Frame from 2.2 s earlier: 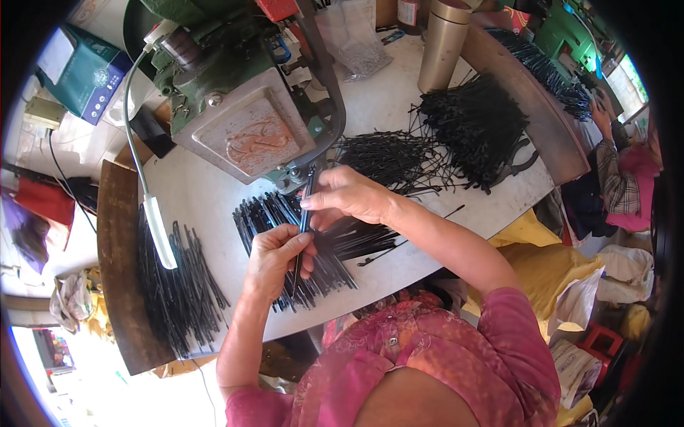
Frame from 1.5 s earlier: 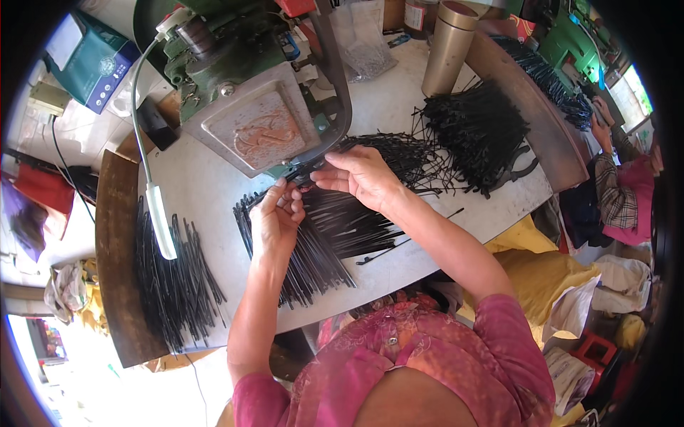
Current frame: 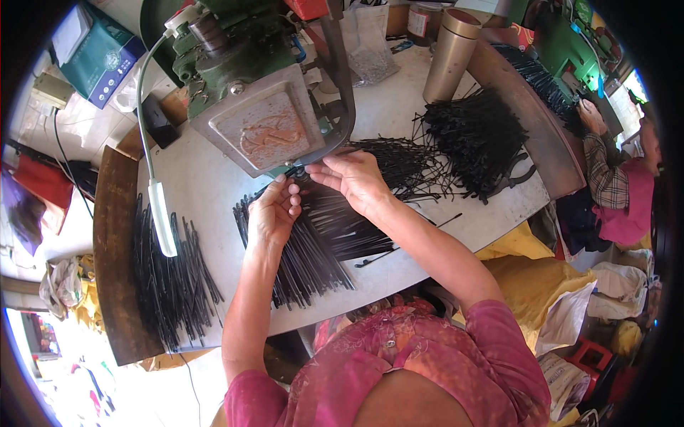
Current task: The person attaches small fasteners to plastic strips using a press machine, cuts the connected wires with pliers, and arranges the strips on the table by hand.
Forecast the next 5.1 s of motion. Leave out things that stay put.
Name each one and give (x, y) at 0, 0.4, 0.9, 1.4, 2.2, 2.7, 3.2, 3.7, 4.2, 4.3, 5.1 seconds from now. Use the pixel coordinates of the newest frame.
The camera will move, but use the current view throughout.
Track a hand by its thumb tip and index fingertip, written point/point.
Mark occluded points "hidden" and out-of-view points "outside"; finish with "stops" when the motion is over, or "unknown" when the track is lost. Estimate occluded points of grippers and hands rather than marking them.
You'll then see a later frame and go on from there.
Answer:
black hinged rib strip: (284, 184) (289, 201) (295, 225) (285, 239) (288, 237) (290, 236) (282, 237) (294, 236) (293, 235) (293, 235) (279, 235)
thin black rod: hidden hidden hidden (360, 212) (358, 212) (358, 213) (357, 221) (333, 226) (330, 227) (329, 227) (340, 227)
left hand: (279, 176)/(288, 179) (267, 179)/(274, 181) (284, 195)/(290, 194) (294, 201)/(291, 187) (296, 199)/(293, 184) (297, 200)/(294, 185) (292, 203)/(292, 209) (300, 192)/(301, 198) (298, 192)/(298, 196) (298, 191)/(298, 197) (294, 200)/(294, 204)
right hand: (326, 154)/(318, 155) (389, 160)/(385, 160) (424, 138)/(421, 134) (312, 178)/(311, 176) (306, 174)/(311, 183) (306, 174)/(309, 183) (314, 179)/(317, 189) (304, 178)/(309, 189) stops

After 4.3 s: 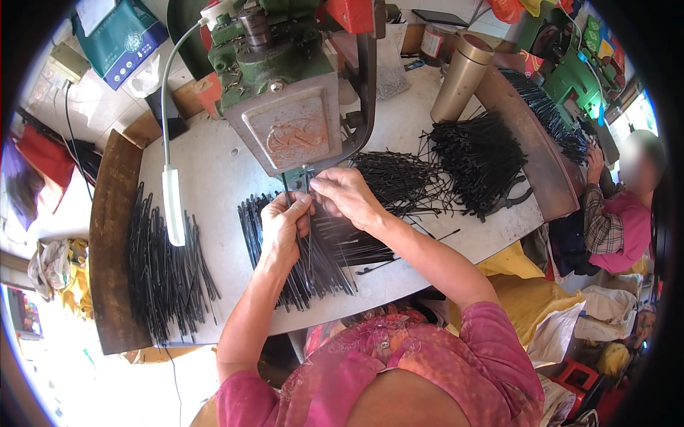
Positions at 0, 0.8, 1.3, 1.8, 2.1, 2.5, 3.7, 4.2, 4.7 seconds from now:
black hinged rib strip: (298, 237) (284, 235) (293, 238) (299, 239) (297, 238) (287, 233) hidden hidden hidden
thin black rod: (335, 232) (345, 233) (332, 236) (330, 236) (329, 234) (382, 217) hidden hidden hidden
left hand: (307, 194)/(307, 200) (302, 202)/(302, 206) (306, 201)/(306, 207) (308, 193)/(308, 200) (307, 191)/(307, 199) (302, 194)/(300, 199) (200, 23)/(223, 6) unknown
right hand: (315, 181)/(317, 194) (315, 184)/(317, 195) (313, 188)/(315, 199) (313, 182)/(316, 194) (313, 179)/(312, 190) (341, 164)/(339, 173) (429, 98)/(415, 90) unknown

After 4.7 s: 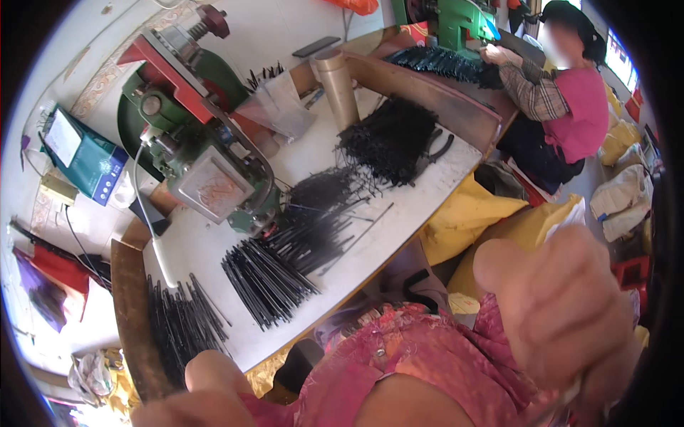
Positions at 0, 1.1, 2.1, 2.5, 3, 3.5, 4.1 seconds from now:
eyeglasses: (556, 406) (456, 76) outside outside outside stops
left hand: outside (375, 257)/(373, 246) (364, 246)/(360, 245) (375, 259)/(373, 261) (374, 238)/(369, 245) (367, 235)/(364, 240) (365, 238)/(363, 242)
right hand: (561, 420)/(569, 392) (482, 58)/(481, 69) outside outside (398, 86)/(398, 86) (445, 124)/(440, 123) (444, 123)/(440, 123)

